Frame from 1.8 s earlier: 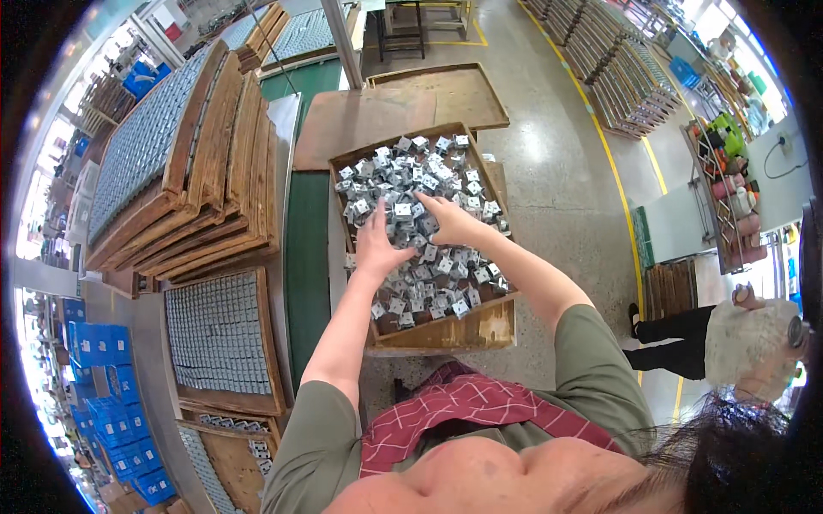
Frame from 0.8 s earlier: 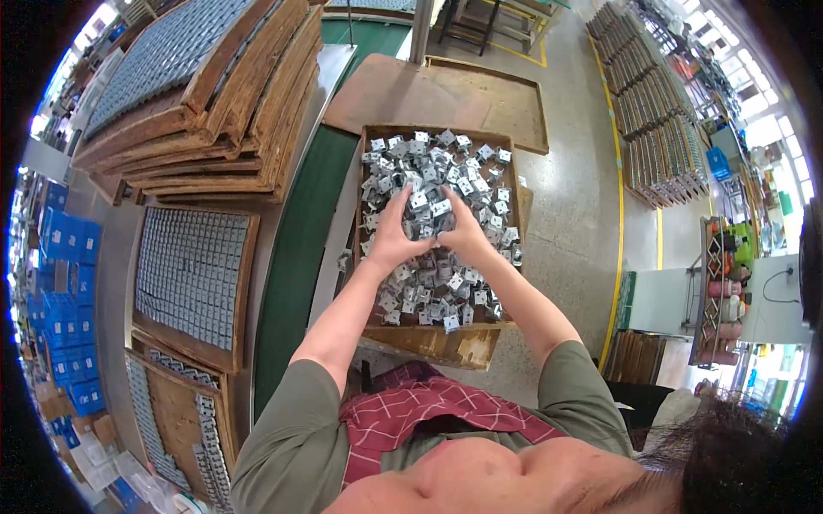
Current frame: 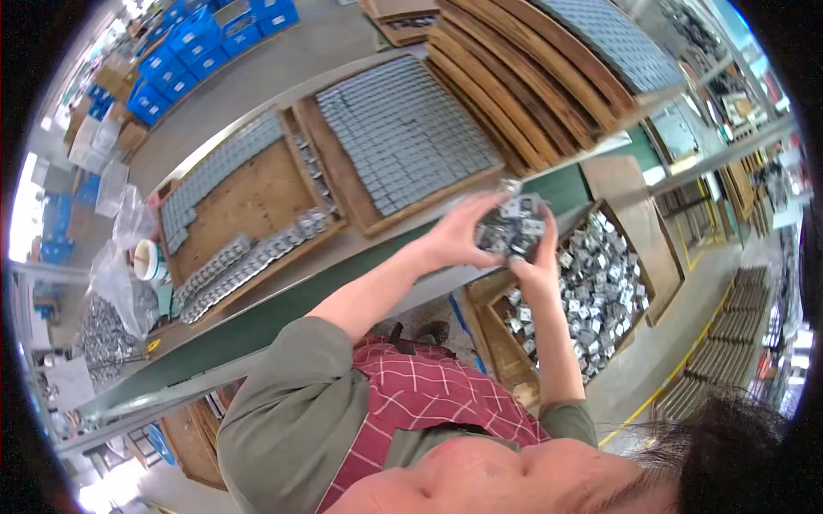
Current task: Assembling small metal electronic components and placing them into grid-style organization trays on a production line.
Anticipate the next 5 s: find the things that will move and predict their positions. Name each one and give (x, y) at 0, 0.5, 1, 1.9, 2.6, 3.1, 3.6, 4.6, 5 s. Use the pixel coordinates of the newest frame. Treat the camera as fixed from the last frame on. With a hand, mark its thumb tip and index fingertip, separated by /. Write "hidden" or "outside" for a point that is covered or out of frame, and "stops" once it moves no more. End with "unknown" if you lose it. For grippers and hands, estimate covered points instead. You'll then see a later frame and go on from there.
bunch of silver metal brackets: (511, 229) (268, 175) (257, 183) stops
silver metal bracket: hidden hidden hidden (528, 253) (372, 211) (280, 175) hidden hidden hidden
silver metal bracket: hidden hidden hidden hidden hidden hidden hidden (209, 210) (245, 245)
small grey square component: hidden hidden hidden hidden hidden hidden hidden (283, 198) (277, 237)
left hand: (497, 260)/(505, 195) (258, 201)/(248, 165) (246, 204)/(234, 170) (258, 238)/(255, 230) (256, 241)/(246, 237) (247, 239)/(246, 234) (243, 217)/(257, 212) (213, 210)/(210, 202) (231, 241)/(242, 233)
right hand: (517, 261)/(539, 206) (270, 195)/(271, 154) (275, 185)/(275, 147) (539, 262)/(541, 256) (375, 219)/(370, 198) (289, 188)/(281, 189) (291, 136)/(285, 130) (282, 206)/(283, 191) (278, 238)/(274, 231)

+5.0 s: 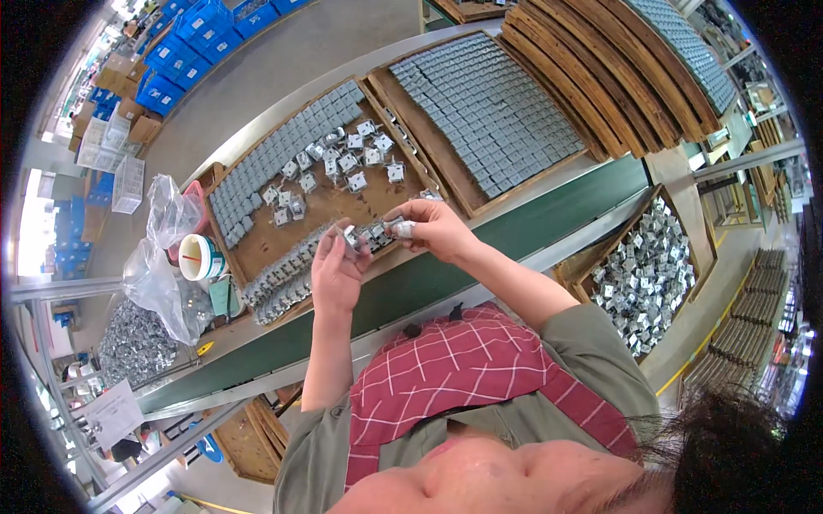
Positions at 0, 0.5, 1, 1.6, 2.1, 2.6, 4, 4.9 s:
silver metal bracket: (352, 239) (395, 242) (389, 238) (351, 243) (345, 219) (347, 218) hidden hidden
small grey square component: (393, 227) (410, 235) hidden hidden hidden hidden hidden hidden
small grey square component: hidden hidden hidden hidden (356, 107) (376, 108) (419, 227) hidden
left hand: (335, 236)/(344, 224) (393, 235)/(392, 224) (416, 255)/(380, 212) (370, 248)/(343, 211) (347, 227)/(342, 204) (344, 225)/(346, 211) (391, 232)/(381, 206) (418, 253)/(389, 211)
right hand: (398, 230)/(387, 220) (414, 241)/(400, 227) (401, 234)/(389, 225) (353, 238)/(361, 242) (361, 116)/(357, 102) (379, 121)/(378, 92) (429, 227)/(413, 216) (406, 232)/(395, 224)

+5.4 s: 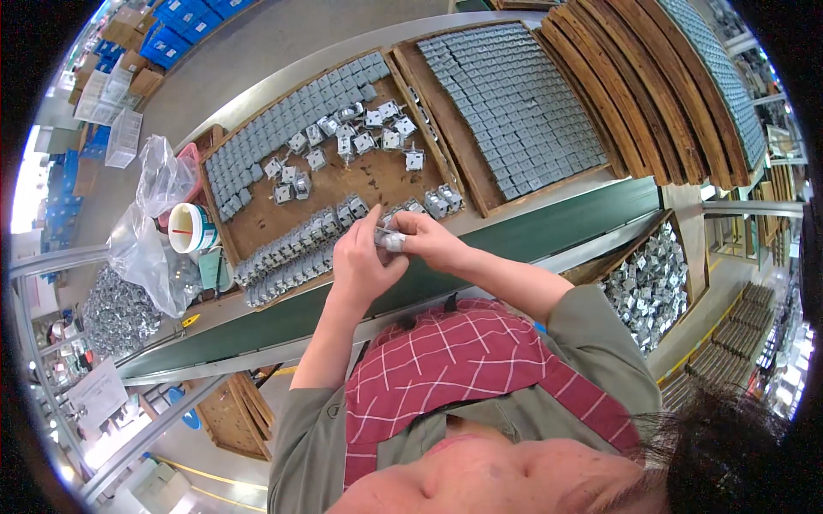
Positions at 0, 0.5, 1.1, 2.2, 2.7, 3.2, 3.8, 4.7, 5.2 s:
silver metal bracket: (383, 240) (358, 173) hidden hidden hidden hidden hidden hidden hidden
silver metal bracket: hidden hidden hidden (410, 220) (415, 217) (368, 208) (378, 193) hidden hidden
silver metal bracket: hidden hidden hidden hidden hidden hidden hidden (385, 193) (426, 224)
small grey square component: (368, 93) (363, 91) (437, 121) (441, 220) hidden hidden hidden hidden hidden
small grey square component: hidden hidden hidden hidden hidden (360, 98) (376, 90) (468, 204) (455, 223)
left hand: (399, 256)/(377, 208) (369, 185)/(361, 161) (385, 164)/(388, 133) (406, 218)/(408, 201) (435, 237)/(407, 185) (383, 218)/(365, 186) (379, 205)/(377, 180) (379, 202)/(394, 171) (425, 223)/(422, 205)
right hand: (383, 245)/(379, 240) (362, 99)/(362, 88) (428, 128)/(428, 110) (435, 220)/(420, 204) (431, 214)/(416, 201) (366, 203)/(372, 206) (377, 91)/(380, 87) (463, 207)/(450, 194) (449, 225)/(437, 209)

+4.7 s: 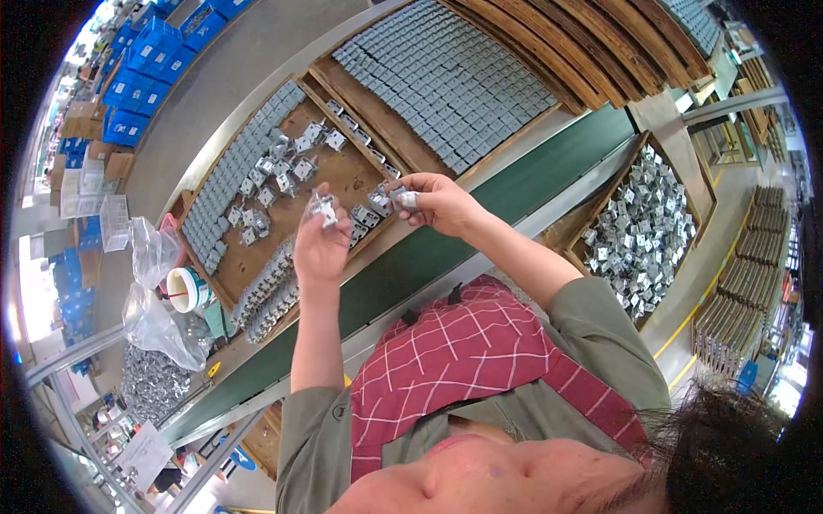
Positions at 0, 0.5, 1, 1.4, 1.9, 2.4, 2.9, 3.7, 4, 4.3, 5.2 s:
silver metal bracket: (324, 211) (372, 226) (371, 225) (330, 245) (316, 185) hidden hidden hidden hidden hidden hidden
silver metal bracket: hidden hidden hidden hidden hidden (335, 141) (327, 162) (338, 248) (368, 247) (378, 245) (355, 248)
small grey square component: (397, 195) (386, 219) hidden hidden hidden hidden hidden hidden hidden hidden hidden
small grey square component: hidden hidden hidden hidden (279, 117) (381, 120) (399, 168) (376, 233) (384, 239) (390, 241) hidden
left hand: (318, 221)/(329, 186) (368, 226)/(364, 209) (396, 245)/(355, 199) (350, 250)/(325, 221) (325, 191)/(315, 175) (337, 165)/(330, 145) (328, 180)/(325, 152) (320, 254)/(327, 220) (356, 243)/(356, 224) (376, 248)/(370, 233) (376, 266)/(335, 220)
right hand: (403, 199)/(388, 190) (391, 221)/(377, 209) (382, 218)/(368, 220) (330, 234)/(336, 248) (274, 133)/(286, 115) (381, 122)/(374, 116) (396, 172)/(389, 164) (385, 230)/(366, 220) (391, 238)/(375, 226) (396, 246)/(379, 228) (359, 253)/(356, 249)

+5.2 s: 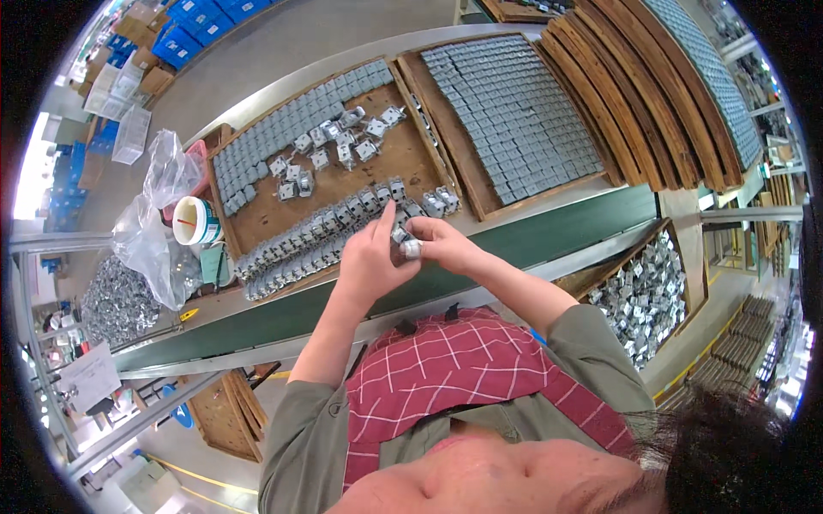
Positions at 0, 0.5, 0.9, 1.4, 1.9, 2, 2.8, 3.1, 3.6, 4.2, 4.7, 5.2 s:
silver metal bracket: (401, 238) (329, 216) (381, 167) hidden hidden hidden hidden hidden hidden hidden hidden hidden
silver metal bracket: hidden hidden hidden hidden (350, 141) (362, 154) (430, 228) (425, 226) (372, 226) (355, 176) (415, 177) hidden
small grey square component: hidden hidden (345, 96) (444, 128) (449, 193) (451, 201) (446, 227) hidden hidden hidden hidden hidden
small grey square component: hidden hidden hidden hidden hidden hidden hidden hidden hidden (341, 96) (457, 131) (459, 167)
left hand: (414, 262)/(391, 204) (345, 218)/(335, 196) (388, 174)/(381, 156) (394, 172)/(394, 154) (362, 151)/(356, 135) (363, 166)/(355, 145) (432, 232)/(426, 218) (433, 234)/(420, 213) (390, 240)/(367, 191) (360, 174)/(356, 165) (414, 182)/(413, 164) (388, 119)/(375, 106)
right hand: (404, 244)/(398, 240) (334, 103)/(354, 92) (343, 105)/(351, 86) (447, 128)/(446, 118) (457, 196)/(448, 180) (453, 207)/(444, 191) (446, 236)/(439, 214) (440, 229)/(429, 214) (376, 229)/(370, 233) (334, 106)/(345, 89) (474, 128)/(461, 126) (478, 160)/(461, 156)

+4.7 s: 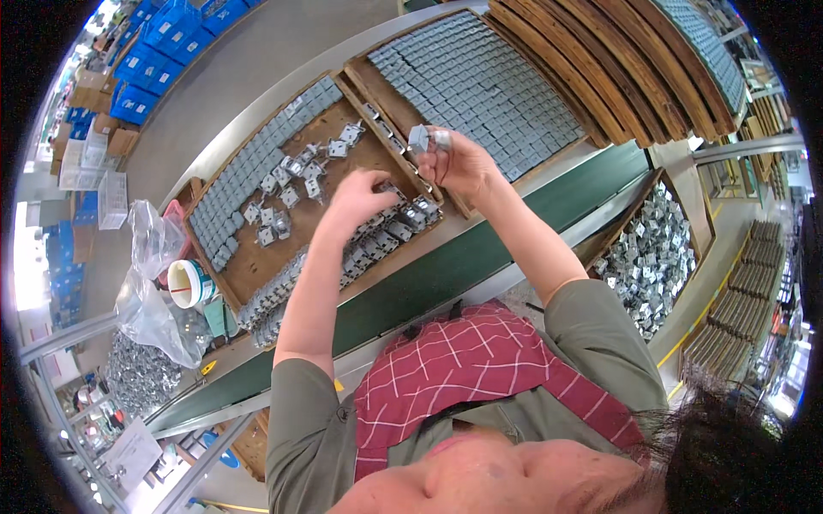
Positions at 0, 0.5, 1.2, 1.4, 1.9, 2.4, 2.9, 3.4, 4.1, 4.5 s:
silver metal bracket: hidden hidden (374, 220) (399, 234) (411, 236) (361, 261) (278, 250) (350, 174) hidden hidden
silver metal bracket: hidden hidden (339, 149) (339, 149) (339, 149) (339, 149) (339, 149) (339, 149) (343, 149) (345, 187)
small grey square component: (419, 137) (430, 174) (425, 208) (417, 226) hidden hidden hidden hidden hidden hidden
small grey square component: hidden hidden hidden hidden hidden hidden hidden (380, 118) (479, 196) (452, 240)
left hand: (389, 198)/(385, 178) (349, 136)/(332, 126) (380, 220)/(371, 199) (398, 233)/(392, 218) (433, 251)/(404, 215) (381, 270)/(342, 231) (259, 245)/(287, 229) (345, 175)/(350, 164) (347, 156)/(337, 134) (348, 196)/(346, 164)
right hand: (436, 131)/(422, 131) (448, 162)/(430, 162) (431, 208)/(418, 199) (421, 227)/(406, 218) (426, 231)/(413, 223) (364, 258)/(364, 262) (276, 157)/(288, 133) (380, 117)/(374, 108) (482, 196)/(478, 190) (456, 248)/(443, 233)

